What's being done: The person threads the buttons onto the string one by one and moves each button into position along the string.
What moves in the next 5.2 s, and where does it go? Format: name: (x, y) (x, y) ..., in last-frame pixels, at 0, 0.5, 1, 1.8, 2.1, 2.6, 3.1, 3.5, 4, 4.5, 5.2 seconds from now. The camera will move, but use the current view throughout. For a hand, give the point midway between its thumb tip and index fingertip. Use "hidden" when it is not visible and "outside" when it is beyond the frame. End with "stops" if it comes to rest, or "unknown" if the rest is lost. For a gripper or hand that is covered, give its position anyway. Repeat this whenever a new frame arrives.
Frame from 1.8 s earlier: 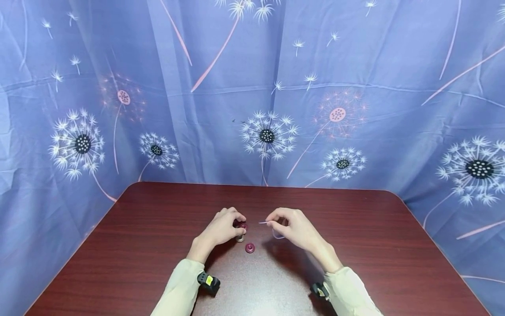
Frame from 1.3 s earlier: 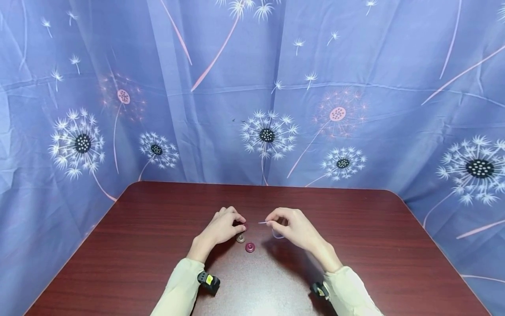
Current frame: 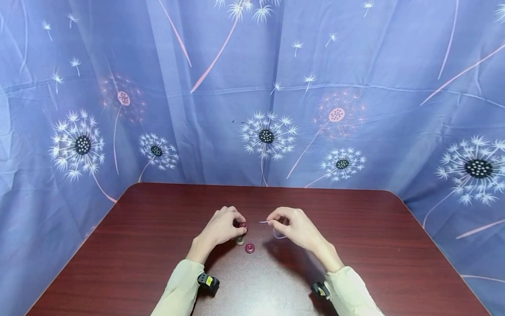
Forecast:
thin pale purple string: (273, 227) (273, 228) (273, 228) (275, 227) (275, 227) (275, 226) (265, 215) stops
dark red button: (243, 226) (245, 221) (248, 218) (253, 215) (254, 214) (256, 214) (257, 214) (259, 215) stops
left hand: (248, 228) (249, 223) (253, 221) (258, 218) (258, 216) (259, 216) (260, 216) (262, 217) stops

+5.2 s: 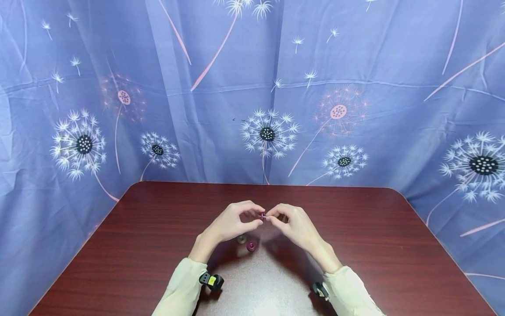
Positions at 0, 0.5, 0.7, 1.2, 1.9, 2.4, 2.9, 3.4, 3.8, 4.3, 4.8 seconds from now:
dark red button: (262, 216) (262, 217) (262, 217) (261, 217) (262, 219) (262, 219) (263, 221) (263, 222) (265, 224) (268, 224) (273, 225)
right hand: (270, 218) (269, 219) (269, 219) (267, 220) (266, 222) (266, 221) (266, 223) (267, 224) (268, 224) (272, 224) (276, 227)

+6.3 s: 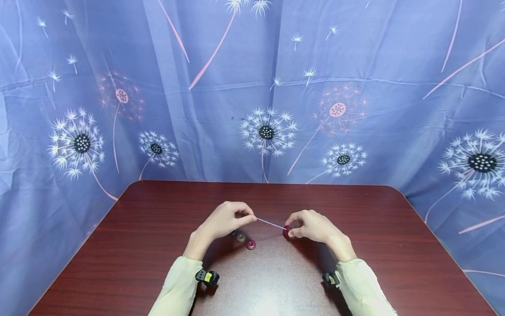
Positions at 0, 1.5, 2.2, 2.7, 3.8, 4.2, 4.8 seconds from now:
right hand: (290, 230) (295, 233) (296, 229) (292, 236) (296, 231) (292, 223) (284, 219)

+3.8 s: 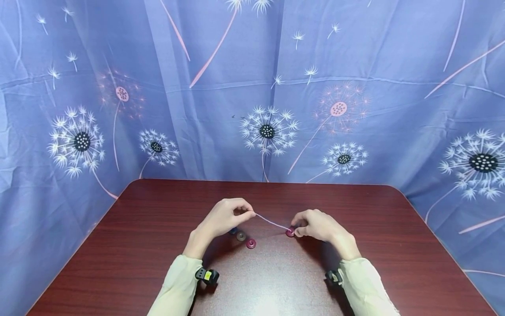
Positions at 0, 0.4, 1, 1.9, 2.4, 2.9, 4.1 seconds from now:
thin pale purple string: (273, 223) (274, 226) (274, 226) (274, 225) (266, 219) stops
left hand: (256, 215) (258, 217) (259, 217) (261, 217) (264, 220) (265, 220) (256, 214)
right hand: (296, 230) (292, 222) (285, 218) (275, 215) (269, 217) stops

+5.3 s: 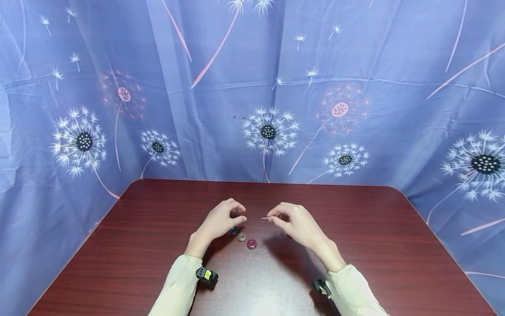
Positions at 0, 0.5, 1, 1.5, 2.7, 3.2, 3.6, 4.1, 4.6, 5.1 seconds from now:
dark red button: hidden hidden hidden (235, 220) (233, 220) (233, 217) (239, 209) (246, 208) (253, 209) (257, 211)
left hand: (248, 215) (246, 217) (244, 219) (240, 220) (236, 222) (237, 219) (244, 212) (250, 210) (256, 212) (261, 212)

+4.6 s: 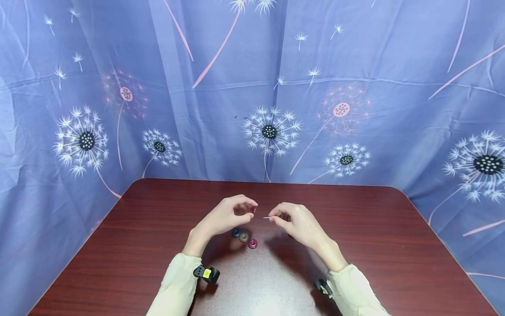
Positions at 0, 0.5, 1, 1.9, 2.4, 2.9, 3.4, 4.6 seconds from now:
dark red button: (254, 209) (258, 210) (263, 213) (265, 215) stops
left hand: (257, 212) (262, 211) (267, 214) (267, 216) (269, 217) (270, 218) (269, 216) (266, 216)

